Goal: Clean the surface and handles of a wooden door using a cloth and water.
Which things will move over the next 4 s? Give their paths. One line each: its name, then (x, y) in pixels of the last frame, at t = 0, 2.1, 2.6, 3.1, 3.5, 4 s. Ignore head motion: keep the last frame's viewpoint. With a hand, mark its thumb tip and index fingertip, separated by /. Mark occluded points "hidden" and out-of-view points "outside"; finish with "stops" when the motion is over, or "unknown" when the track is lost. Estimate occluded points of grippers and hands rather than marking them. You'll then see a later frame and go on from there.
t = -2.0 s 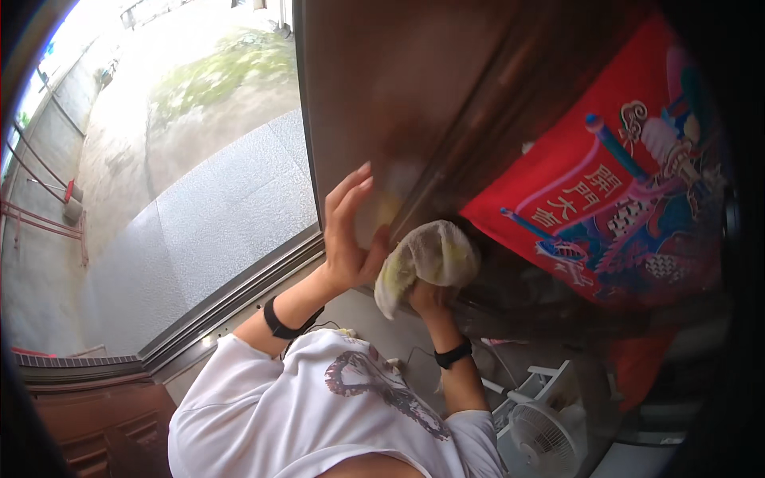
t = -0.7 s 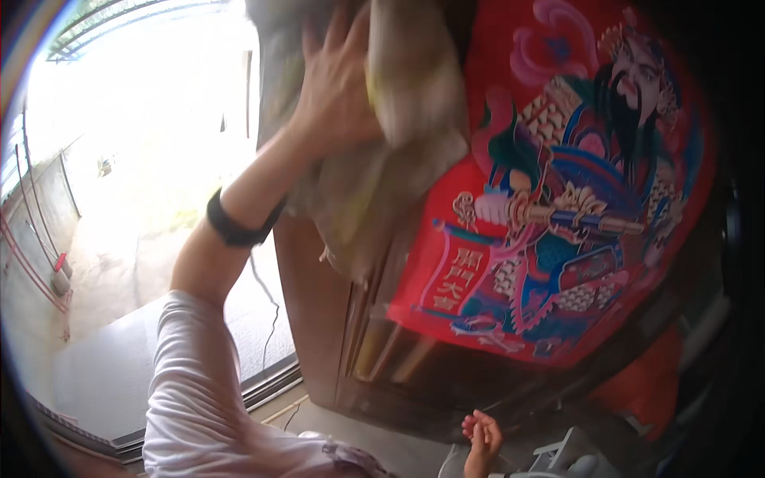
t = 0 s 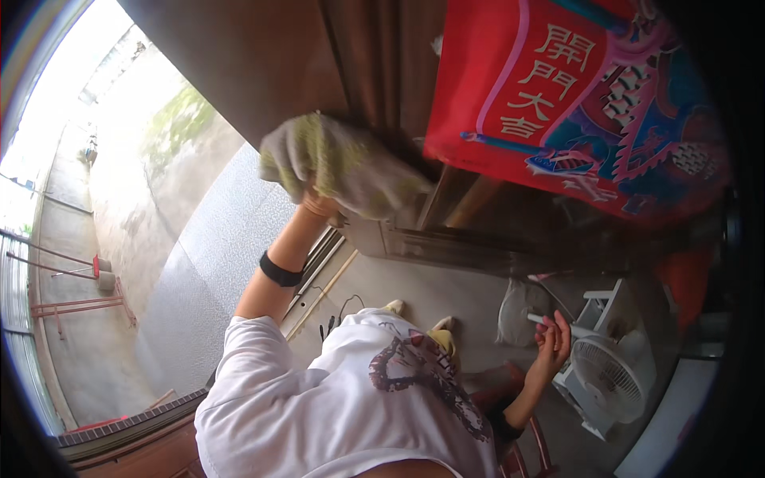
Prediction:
grey and yellow cloth: (337, 165) (550, 347) (546, 249) (581, 246) (497, 264) (515, 373)
left hand: (351, 167)/(338, 134) (555, 343)/(570, 336) (592, 267)/(602, 249) (582, 262)/(596, 250) (584, 268)/(597, 257) (580, 261)/(592, 247)
right hand: (553, 327)/(557, 313) (559, 340)/(553, 321) (541, 227)/(548, 221) (580, 252)/(586, 248) (501, 254)/(493, 246) (521, 382)/(512, 380)

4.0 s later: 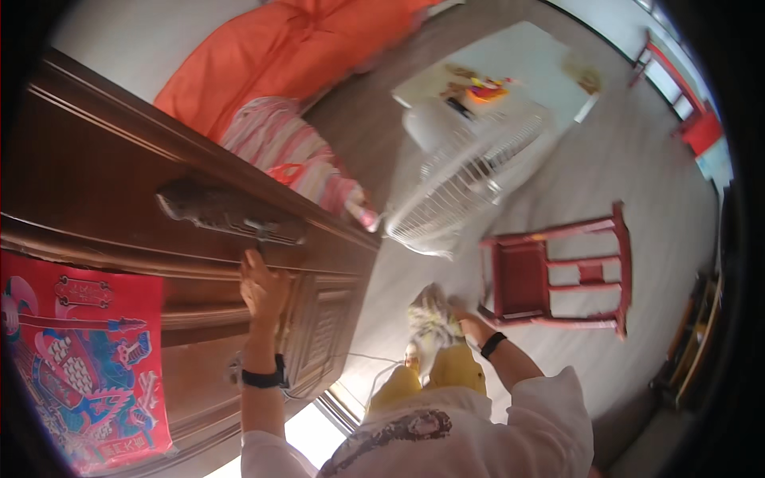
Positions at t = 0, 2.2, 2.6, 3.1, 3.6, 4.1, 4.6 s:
grey and yellow cloth: (433, 318) (671, 321) (652, 292) (622, 315) (648, 394) (673, 413) hidden
small red wooden chair: (552, 277) (533, 268) (546, 336) (561, 358) (546, 370) stops
left hand: (276, 269)/(257, 258) (591, 314)/(575, 307) (579, 396)/(575, 388) (610, 388)/(607, 386) (642, 403)/(633, 414) (666, 424)/(662, 428) unknown
right hand: (449, 308)/(443, 319) (665, 333)/(661, 330) (645, 309)/(645, 299) (609, 328)/(607, 330) (649, 398)/(637, 408) (665, 427)/(667, 428) unknown

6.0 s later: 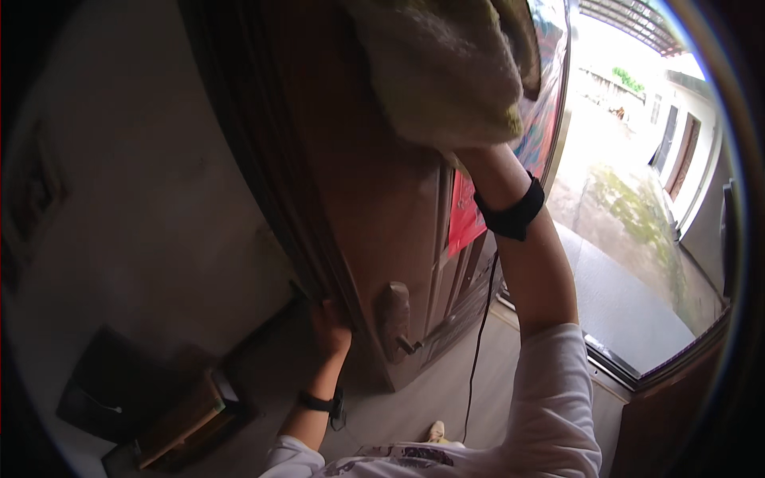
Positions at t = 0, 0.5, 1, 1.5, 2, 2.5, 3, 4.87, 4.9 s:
grey and yellow cloth: (445, 69) (411, 269) (386, 260) hidden hidden hidden hidden hidden hidden
brown wooden door with poster: (400, 215) (359, 198) (429, 205) (495, 237) (489, 248) stops
steel thermos lid: hidden hidden (341, 200) (341, 200) (334, 203) (313, 172) (303, 179) stops
steel thermos lid: hidden hidden (395, 168) (395, 168) (395, 168) (395, 168) (414, 171) hidden hidden
left hand: (325, 300)/(329, 291) (296, 276)/(298, 272) (336, 285)/(323, 272) (373, 342)/(373, 298) (334, 218)/(332, 215) (327, 179)/(334, 169) (423, 176)/(421, 182) (363, 309)/(382, 283) (365, 307)/(384, 280)
right hand: (381, 104)/(381, 47) (386, 284)/(390, 257) (362, 256)/(362, 222) unknown

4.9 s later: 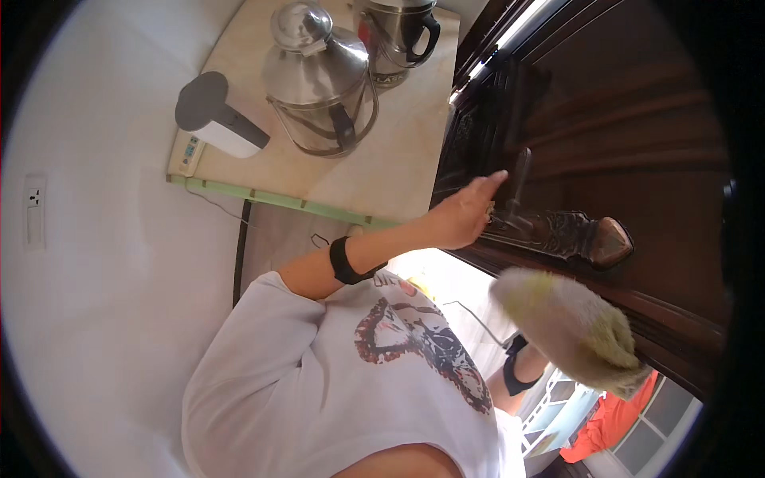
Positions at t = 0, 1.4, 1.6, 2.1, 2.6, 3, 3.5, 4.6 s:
grey and yellow cloth: hidden (576, 379) (560, 374) (571, 330) (582, 322) (575, 333) (582, 338) (597, 336)
small red wooden chair: (552, 329) (552, 329) (552, 329) (598, 305) (588, 297) (578, 304) (581, 306) (575, 319)
brown wooden door with poster: (592, 167) (563, 49) (553, 58) (506, 39) (508, 62) (576, 109) (657, 175) (666, 257)
left hand: (488, 221)/(500, 176) (468, 202)/(462, 180) (455, 196)/(448, 174) (408, 196)/(391, 172) (440, 223)/(422, 199) (528, 209)/(526, 183) (615, 206)/(618, 190) (627, 248)/(640, 232)

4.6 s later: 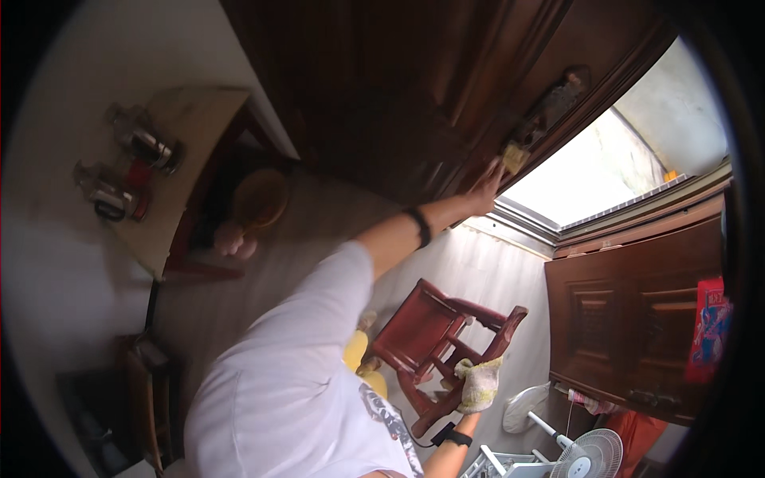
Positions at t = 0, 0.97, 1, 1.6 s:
grey and yellow cloth: (477, 384) (467, 324) (466, 326) (443, 396)
small red wooden chair: (436, 344) (387, 307) (387, 305) (389, 299)
brown wooden door with poster: (442, 90) (390, 83) stops
left hand: (488, 203)/(499, 173) (218, 380)/(213, 369) (216, 378)/(211, 367) (220, 342)/(218, 330)
right hand: (465, 370)/(472, 367) (440, 314)/(452, 308) (442, 317)/(453, 311) (448, 369)/(450, 371)

